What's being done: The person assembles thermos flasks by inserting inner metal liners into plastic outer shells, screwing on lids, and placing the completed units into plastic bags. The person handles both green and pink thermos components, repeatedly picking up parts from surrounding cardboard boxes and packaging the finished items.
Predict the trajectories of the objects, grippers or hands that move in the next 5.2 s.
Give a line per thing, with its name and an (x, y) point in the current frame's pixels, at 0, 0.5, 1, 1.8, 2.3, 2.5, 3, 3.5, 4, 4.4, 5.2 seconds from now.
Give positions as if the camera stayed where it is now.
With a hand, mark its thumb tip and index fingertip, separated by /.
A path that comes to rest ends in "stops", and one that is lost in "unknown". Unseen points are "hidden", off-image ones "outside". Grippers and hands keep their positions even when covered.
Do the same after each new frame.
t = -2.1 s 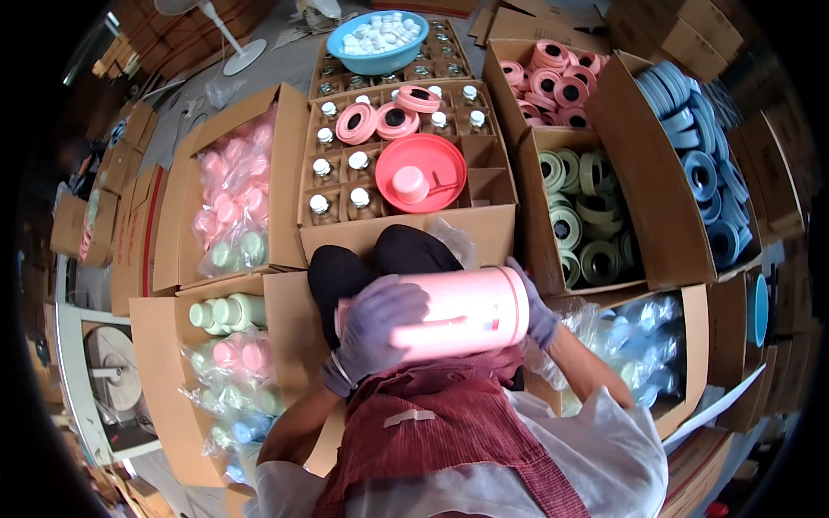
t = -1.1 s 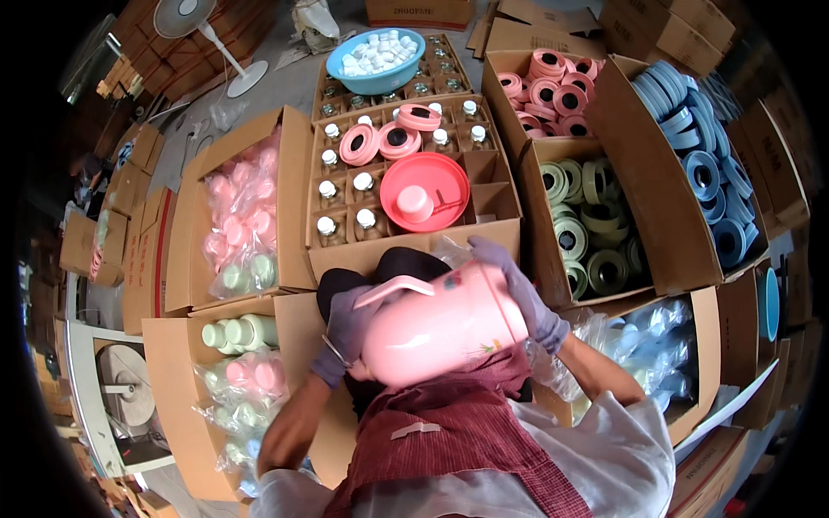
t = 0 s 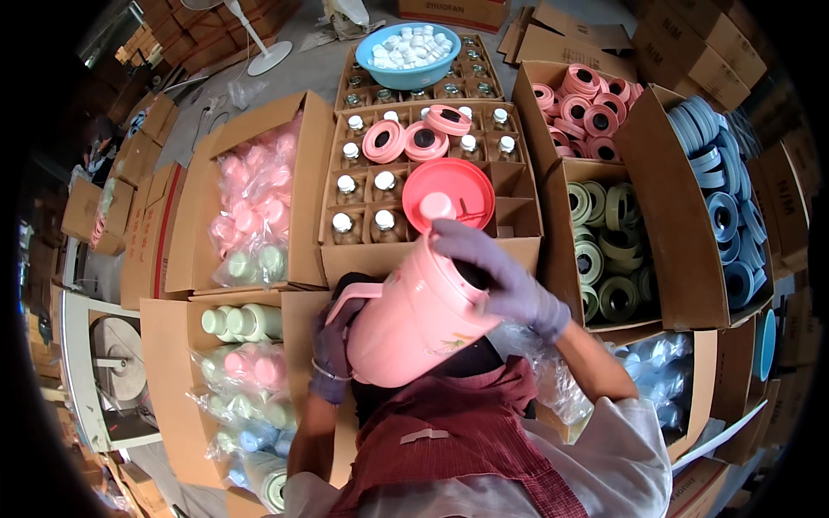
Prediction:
pink thermos flask: (412, 315) (312, 206) (355, 187) (339, 178) (360, 330) (361, 322) (362, 305) (416, 331) (443, 334) stops
pink cup cap: (437, 208) (428, 203) (432, 233) (416, 270) (354, 296) (328, 307) (261, 334) (387, 238) (430, 270) stops
pink base with black center: (464, 269) hidden hidden hidden (388, 291) (396, 291) (435, 287) hidden hidden hidden hidden
red pronged wrench: (469, 212) (469, 212) (469, 212) (469, 212) (446, 208) (434, 269) (458, 279) (469, 196) (458, 209) stops
clear plastic bag: hidden hidden hidden hidden hidden hidden hidden hidden (223, 221) (235, 167) (426, 158)
left hand: (363, 311)/(368, 300) (352, 246)/(336, 225) (355, 234)/(375, 220) (347, 244)/(326, 223) (308, 332)/(311, 320) (314, 321)/(320, 310) (314, 302)/(311, 291) (413, 314)/(410, 288) (247, 230)/(240, 228) (250, 203)/(250, 191) (379, 256)/(383, 208)
right hand: (473, 287)/(450, 226) (441, 220)/(427, 192) (436, 272)/(465, 217) (430, 247)/(408, 260) (442, 212)/(444, 209) (428, 268)/(422, 261) (435, 270)/(435, 282) (470, 203)/(472, 194) (492, 237)/(489, 225) (440, 221)/(436, 200) (434, 96)/(421, 95)

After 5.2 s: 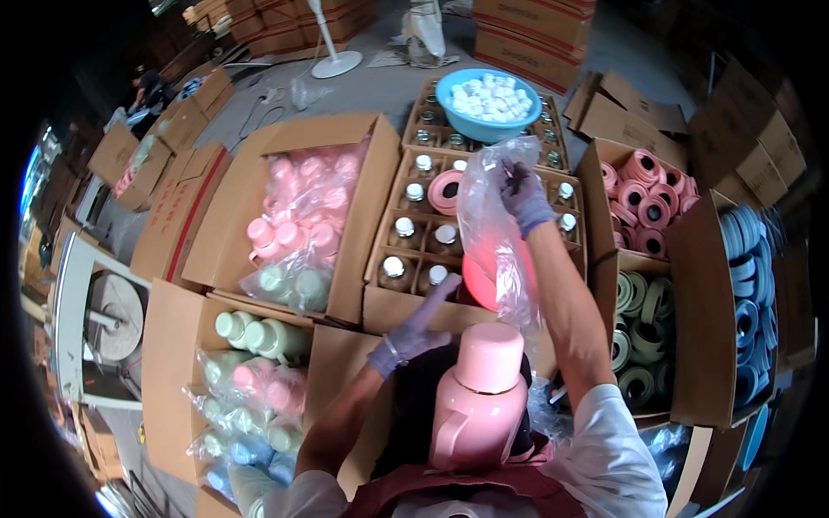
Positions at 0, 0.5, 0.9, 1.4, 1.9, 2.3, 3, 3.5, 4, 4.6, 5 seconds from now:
pink thermos flask: (478, 414) (478, 414) (478, 414) (465, 421) (311, 422) (284, 344) (293, 350) stops
pink cup cap: (490, 356) (490, 356) (490, 356) (459, 347) (259, 431) (270, 331) (290, 344) stops
clear plastic bag: (499, 227) (493, 253) (457, 342) (471, 399) (288, 442) (280, 346) (292, 347) stops
green thermos shell: (278, 341) (278, 341) (278, 341) (278, 341) (278, 341) (279, 337) (280, 332) (246, 326) (401, 300) (457, 404) (457, 404)
green cup cap: (260, 335) (260, 335) (260, 335) (260, 335) (260, 335) (267, 333) (275, 329) (228, 321) (484, 388) (498, 312) (501, 287)
left hand: (450, 330)/(453, 274) (462, 247)/(474, 245) (407, 345)/(432, 355) (404, 430)/(406, 429) (313, 442)/(322, 433) (306, 359)/(305, 363) (294, 340)/(294, 343) (262, 342)/(268, 341) (423, 377)/(414, 365) (375, 399)/(380, 390) (403, 300)/(405, 293)
right hand: (517, 162)/(505, 158) (508, 233)/(512, 215) (528, 316)/(532, 298) (509, 483)/(508, 474) (384, 418)/(366, 406) (365, 370)/(347, 358) (369, 386)/(359, 376) (378, 381)/(367, 367) (474, 401)/(488, 380) (484, 284)/(489, 259) (438, 283)/(432, 266)

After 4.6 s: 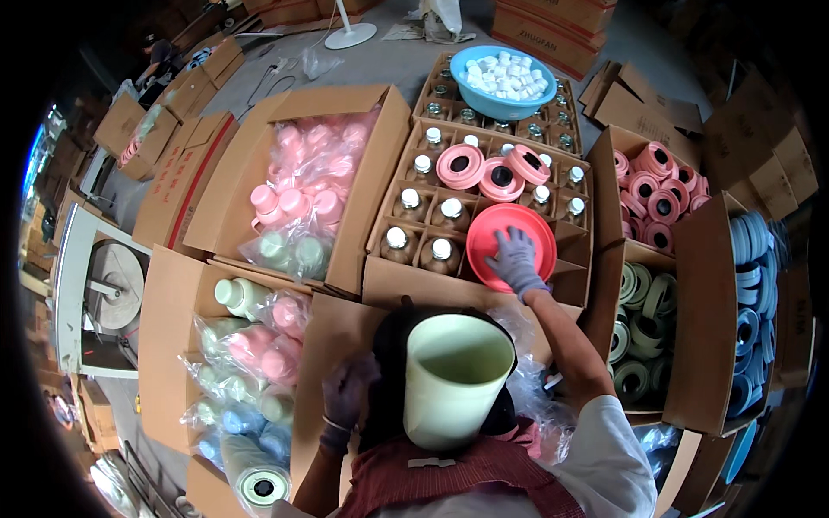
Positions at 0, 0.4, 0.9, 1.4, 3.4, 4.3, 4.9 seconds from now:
green thermos shell: (453, 382) (453, 382) (453, 382) (403, 404) (450, 393) (457, 391) (457, 391)
green cup cap: (499, 289) (504, 265) stops
silver thermos liner: (440, 255) (437, 255) (426, 238) hidden hidden (465, 360) (465, 360)
green base with black center: hidden hidden hidden hidden hidden (600, 372) (536, 254)
left hand: (368, 371)/(374, 362) (403, 271)/(405, 265) (383, 188)/(411, 178) (345, 374)/(338, 348) (459, 355)/(454, 343) (480, 323)/(482, 312) (527, 276)/(534, 250)
right hand: (486, 261)/(493, 235) (439, 257)/(434, 240) (477, 323)/(480, 280) (468, 451)/(476, 422) (541, 381)/(541, 374) (601, 371)/(603, 357) (573, 277)/(569, 245)

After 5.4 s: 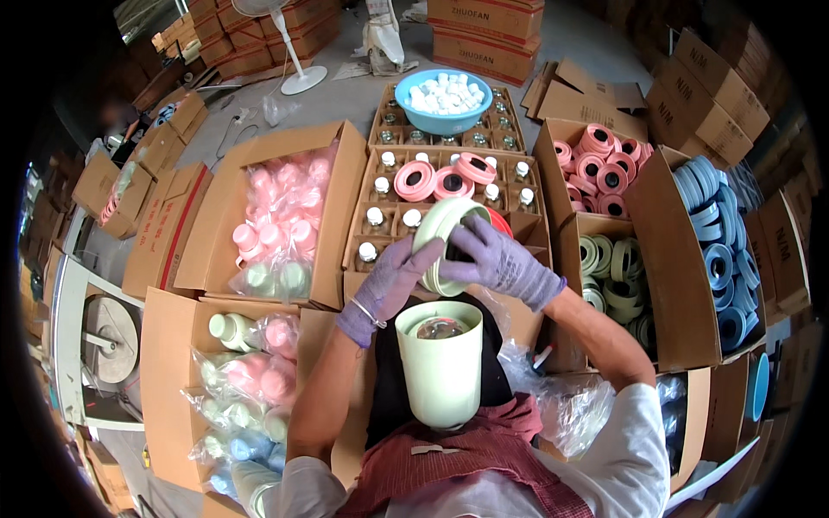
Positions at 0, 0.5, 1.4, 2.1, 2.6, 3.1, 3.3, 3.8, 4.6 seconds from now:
green thermos shell: (440, 366) (440, 366) (440, 366) (440, 366) (442, 378) (486, 393) (483, 391) (474, 363) (473, 364)
green base with black center: (449, 246) (427, 229) (415, 225) (427, 308) (446, 329) (546, 359) (543, 361) (538, 370) (537, 371)
left hand: (438, 246)/(447, 249) (442, 253)/(432, 203) (429, 251)/(415, 196) (413, 346)/(435, 300) (445, 362)/(458, 325) (439, 366)/(439, 351) (438, 378)/(447, 362) (460, 375)/(472, 364) (454, 358)/(470, 341)
right hand: (465, 264)/(438, 265) (455, 259)/(442, 221) (432, 260)/(428, 209) (472, 267)/(458, 263) (459, 300)/(437, 304) (531, 337)/(526, 325) (542, 335)/(523, 321) (533, 327)/(507, 335) (533, 315)/(500, 325)

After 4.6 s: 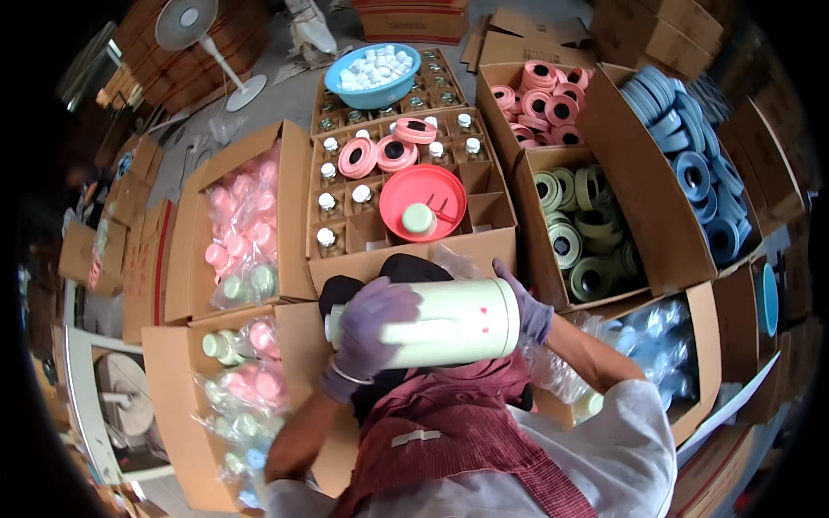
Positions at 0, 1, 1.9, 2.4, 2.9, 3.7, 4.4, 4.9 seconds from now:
red pronged wrench: (442, 211) (442, 211) (442, 211) (442, 211) (442, 211) (436, 211) (416, 306) (451, 277)
green thermos shell: (438, 322) (406, 320) (330, 205) (338, 197) (335, 206) (356, 335) (360, 334) (354, 296)
green cup cap: (417, 219) (417, 219) (397, 242) (405, 250) (408, 235) hidden hidden hidden
green base with black center: (510, 317) (444, 264) hidden hidden hidden (371, 296) (399, 307) hidden
left hand: (402, 319)/(413, 298) (348, 310)/(363, 306) (321, 245)/(339, 227) (330, 245)/(336, 225) (329, 245)/(345, 228) (303, 339)/(305, 327) (324, 307)/(331, 303) (272, 266)/(272, 260)
right hand: (491, 260)/(459, 277) (456, 263)/(435, 226) (391, 247)/(411, 214) (403, 269)/(392, 242) (426, 218)/(421, 207) (432, 217)/(433, 211) (410, 298)/(401, 292) (440, 278)/(440, 287)

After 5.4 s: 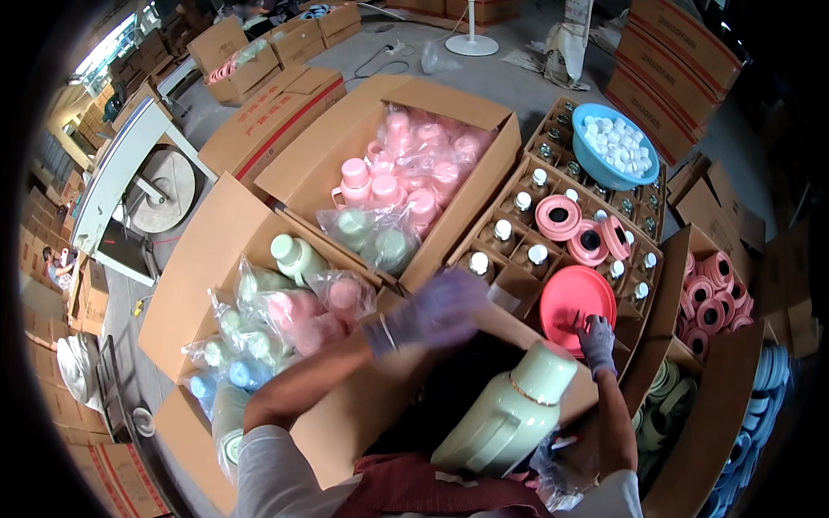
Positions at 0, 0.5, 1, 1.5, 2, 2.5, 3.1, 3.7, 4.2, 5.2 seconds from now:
green thermos shell: (499, 425) (499, 425) (499, 425) (499, 425) (499, 425) (486, 430) (393, 317) (302, 183) (325, 205) (325, 205)
green cup cap: (544, 373) (544, 373) (544, 373) (544, 373) (544, 373) (528, 364) (345, 209) (285, 164) (314, 204) (314, 204)
clear plastic bag: hidden (427, 190) (511, 184) (581, 273) (547, 400) (499, 415) (380, 309) (299, 174) (324, 201) (324, 201)
pink cup cap: hidden hidden hidden (419, 204) (419, 204) (419, 204) (419, 204) (419, 204) (419, 199) (584, 309)
pink thermos shell: hidden hidden hidden (419, 218) (419, 218) (419, 218) (419, 218) (419, 218) (425, 208) (427, 198)
left hand: (470, 321)/(483, 301) (441, 196)/(426, 177) (500, 175)/(512, 168) (531, 304)/(530, 278) (470, 400)/(482, 403) (473, 412)/(467, 416) (305, 277)/(328, 265) (330, 182)/(326, 186) (421, 209)/(417, 181) (415, 208)/(413, 181)
right hand: (579, 331)/(590, 320) (564, 344)/(573, 333) (513, 198)/(508, 206) (618, 226)/(602, 219) (595, 387)/(606, 375) (492, 504)/(495, 493) (478, 417)/(471, 391) (426, 369)/(424, 345) (422, 372)/(419, 349) (566, 332)/(581, 315)

